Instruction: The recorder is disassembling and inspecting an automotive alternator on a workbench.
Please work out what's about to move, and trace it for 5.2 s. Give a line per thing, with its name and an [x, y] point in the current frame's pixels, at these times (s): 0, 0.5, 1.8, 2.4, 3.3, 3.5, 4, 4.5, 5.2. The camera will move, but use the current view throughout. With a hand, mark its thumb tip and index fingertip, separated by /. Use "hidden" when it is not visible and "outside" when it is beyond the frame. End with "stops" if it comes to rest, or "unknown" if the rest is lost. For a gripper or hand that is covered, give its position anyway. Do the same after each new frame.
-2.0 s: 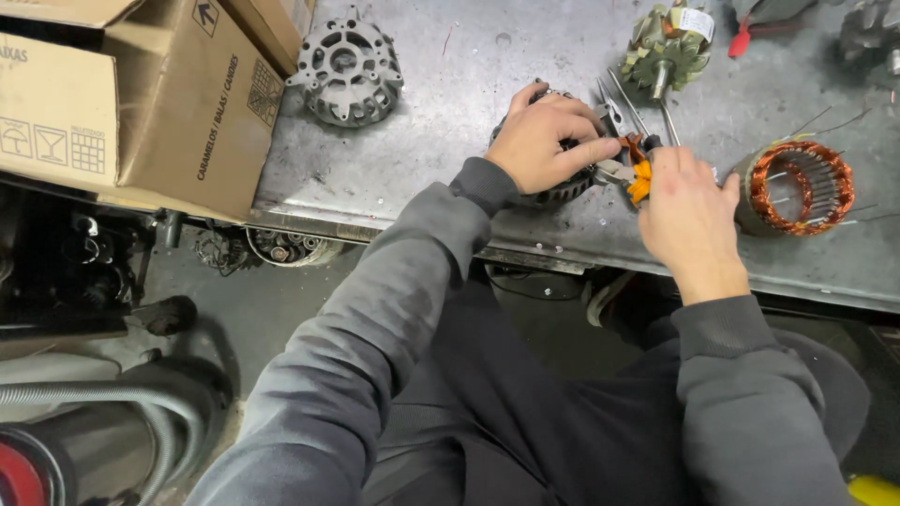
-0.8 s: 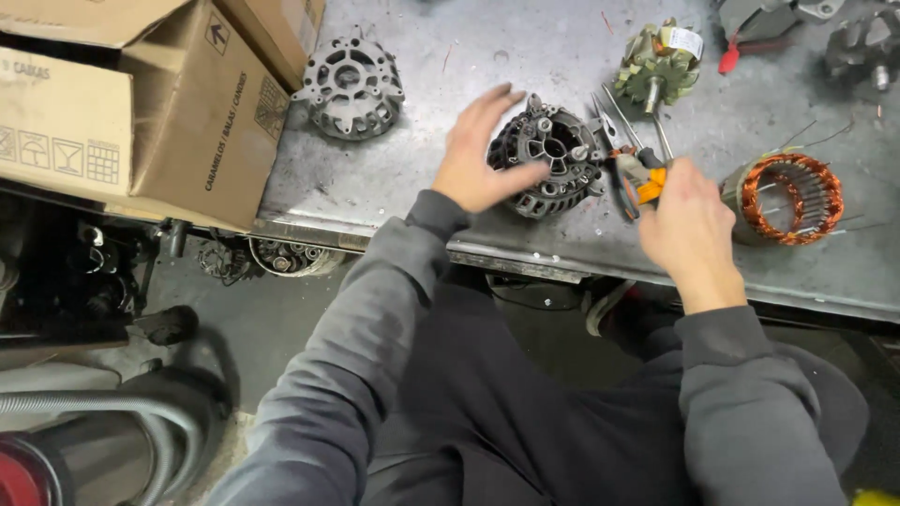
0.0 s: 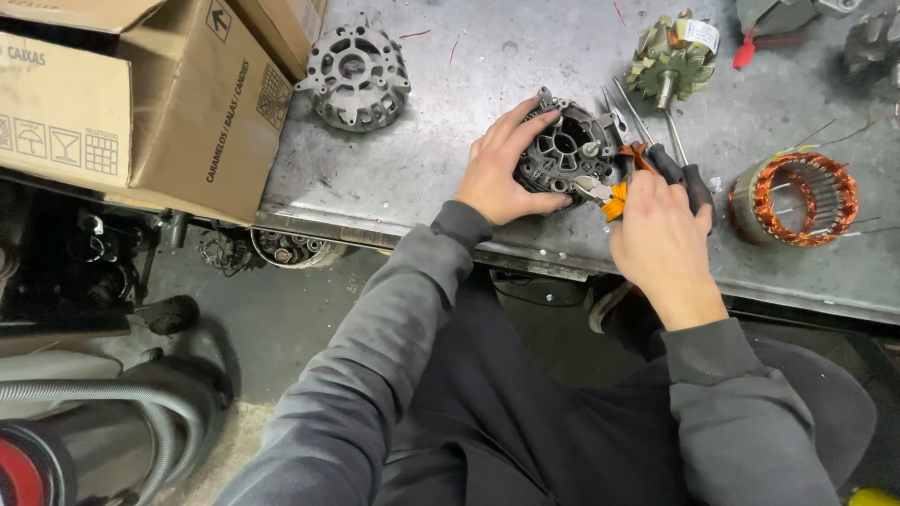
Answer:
dark alternator rear housing with rectifier: [565, 149] [567, 149] [554, 180] [574, 181] [572, 183] [572, 183] [575, 184] [579, 188] [598, 187]
yellow-and-black handled cutting pliers: [615, 200] [615, 199] [648, 213] [654, 222] [626, 228] [626, 228] [625, 231] [657, 232] [658, 236]
left hand: [562, 203]/[554, 113] [563, 204]/[556, 111] [531, 234]/[525, 125] [580, 247]/[538, 192] [566, 251]/[540, 193] [565, 252]/[541, 193] [565, 252]/[542, 194] [557, 222]/[537, 149] [603, 240]/[586, 193]
right hand: [633, 223]/[639, 185] [623, 219]/[636, 198] [638, 233]/[667, 211] [672, 248]/[679, 211] [641, 250]/[647, 220] [639, 250]/[645, 220] [633, 250]/[644, 229] [639, 242]/[675, 229] [679, 253]/[681, 216]

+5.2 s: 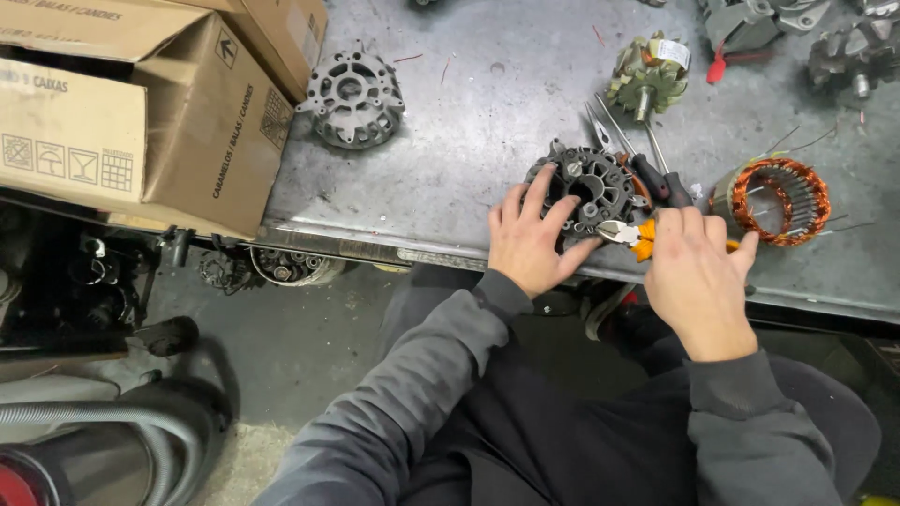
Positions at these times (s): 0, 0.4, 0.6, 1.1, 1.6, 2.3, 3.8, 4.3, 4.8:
yellow-and-black handled cutting pliers: [644, 239] [633, 244] [631, 245] [624, 253] [655, 237] [675, 234] [673, 204] [673, 203] [685, 198]
left hand: [592, 244]/[575, 200] [589, 244]/[574, 200] [590, 245]/[574, 199] [588, 245]/[573, 198] [571, 243]/[567, 198] [574, 240]/[564, 220] [570, 255]/[568, 210] [571, 254]/[569, 209] [605, 250]/[574, 203]
right hand: [665, 254]/[665, 219] [650, 263]/[656, 228] [635, 269]/[651, 234] [629, 268]/[647, 247] [646, 249]/[673, 228] [658, 246]/[695, 229] [686, 230]/[698, 198] [690, 224]/[698, 182] [696, 221]/[711, 194]

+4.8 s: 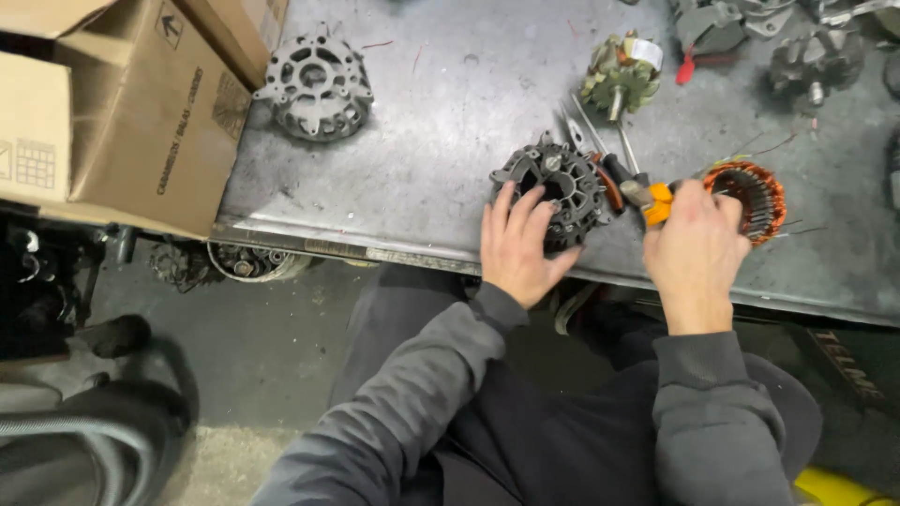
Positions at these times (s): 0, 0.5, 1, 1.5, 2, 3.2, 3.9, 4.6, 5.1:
dark alternator rear housing with rectifier: [554, 191] [528, 174] [532, 175] [529, 176] hidden [518, 184] [691, 288] outside outside
yellow-and-black handled cutting pliers: [657, 202] [621, 207] [613, 203] [608, 203] [608, 203] [671, 211] stops
large copper-wound stator with sleeved leads: hidden hidden hidden hidden hidden hidden hidden [787, 472] [785, 398]
left hand: [579, 253]/[550, 206] [488, 210]/[476, 146] [529, 232]/[511, 159] [528, 232]/[510, 160] unknown
right hand: [667, 226]/[682, 200] [637, 228]/[640, 202] [629, 221]/[630, 194] [620, 226]/[627, 196] [617, 219]/[627, 198] [574, 178]/[571, 174] [786, 289]/[720, 238] outside outside/[890, 373]

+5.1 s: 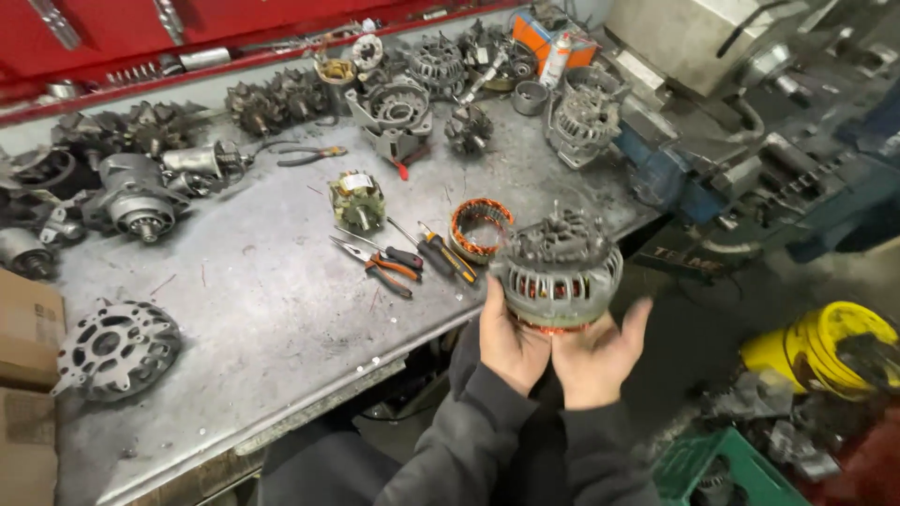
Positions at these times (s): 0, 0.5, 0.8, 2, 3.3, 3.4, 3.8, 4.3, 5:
dark alternator rear housing with rectifier: [558, 264] [551, 277] [562, 276] [503, 323] [274, 328] [277, 326] [285, 331] stops
large copper-wound stator with sleeved leads: [554, 318] [544, 329] [555, 332] hidden [522, 320] [524, 319] [547, 317] [564, 297] [547, 306]
left hand: [494, 273]/[526, 254] [483, 289]/[510, 262] [493, 287]/[521, 266] [470, 390]/[449, 256] [305, 357]/[216, 343] [308, 362]/[219, 346] [507, 325]/[511, 303] [532, 275]/[534, 272] [507, 276]/[509, 266]
right hand: [642, 295]/[589, 261] [614, 306]/[584, 269] [624, 313]/[587, 268] [587, 320]/[536, 291] [618, 315]/[556, 302] [621, 315]/[557, 302] [622, 311]/[570, 314] [609, 284]/[575, 266] [607, 299]/[579, 293]

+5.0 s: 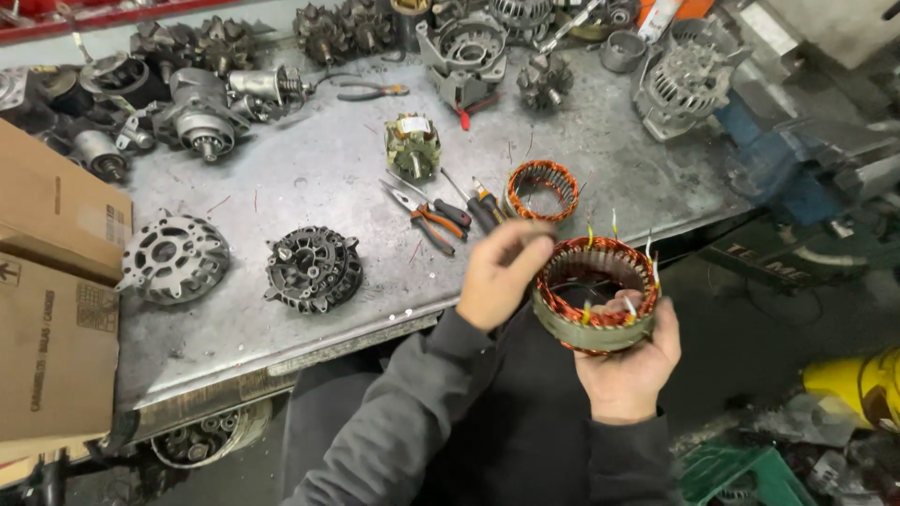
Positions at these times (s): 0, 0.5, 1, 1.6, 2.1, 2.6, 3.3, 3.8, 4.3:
large copper-wound stator with sleeved leads: [596, 294] [584, 306] [594, 334] [610, 340] [595, 338] stops
left hand: [557, 254]/[562, 242] [564, 247]/[568, 228] [606, 272]/[610, 258] [622, 283]/[625, 256] [560, 257]/[555, 244] outside/[764, 488] [610, 339]/[607, 331] [306, 108]/[301, 136] [277, 224]/[302, 233]
right hand: [669, 297]/[637, 285] [660, 298]/[621, 292] [694, 341]/[703, 327] [641, 288]/[657, 281] [690, 255]/[684, 245] [893, 100]/[885, 119] [871, 340]/[808, 333] outside outside

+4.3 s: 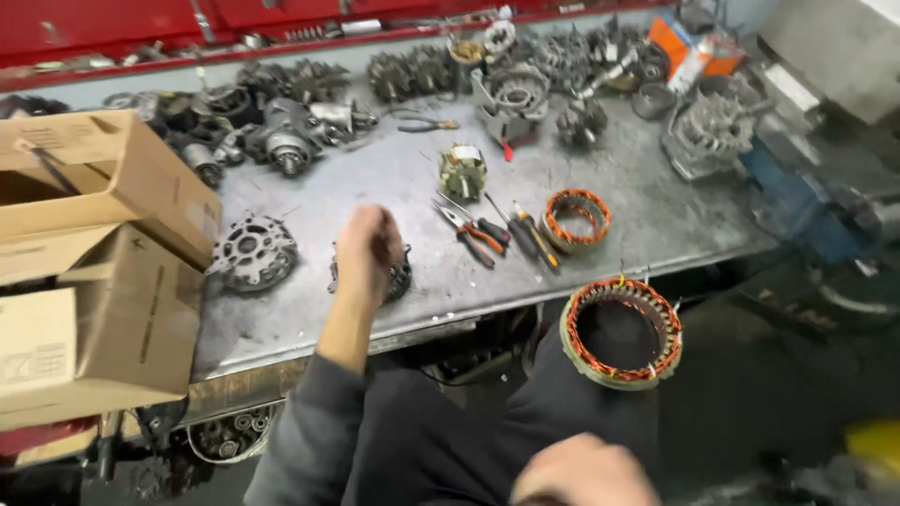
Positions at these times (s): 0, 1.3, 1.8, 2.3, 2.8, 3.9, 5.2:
left hand: [362, 212]/[379, 223] [615, 266]/[623, 275] [630, 284]/[632, 263] [633, 277]/[642, 250] [659, 278]/[665, 244] [667, 312]/[665, 299] [647, 317]/[650, 290]
right hand: outside/[553, 504] [601, 360]/[676, 303] [607, 358]/[675, 303] [607, 357]/[675, 301] [607, 359]/[674, 303] [594, 375]/[666, 312] [600, 366]/[661, 304]

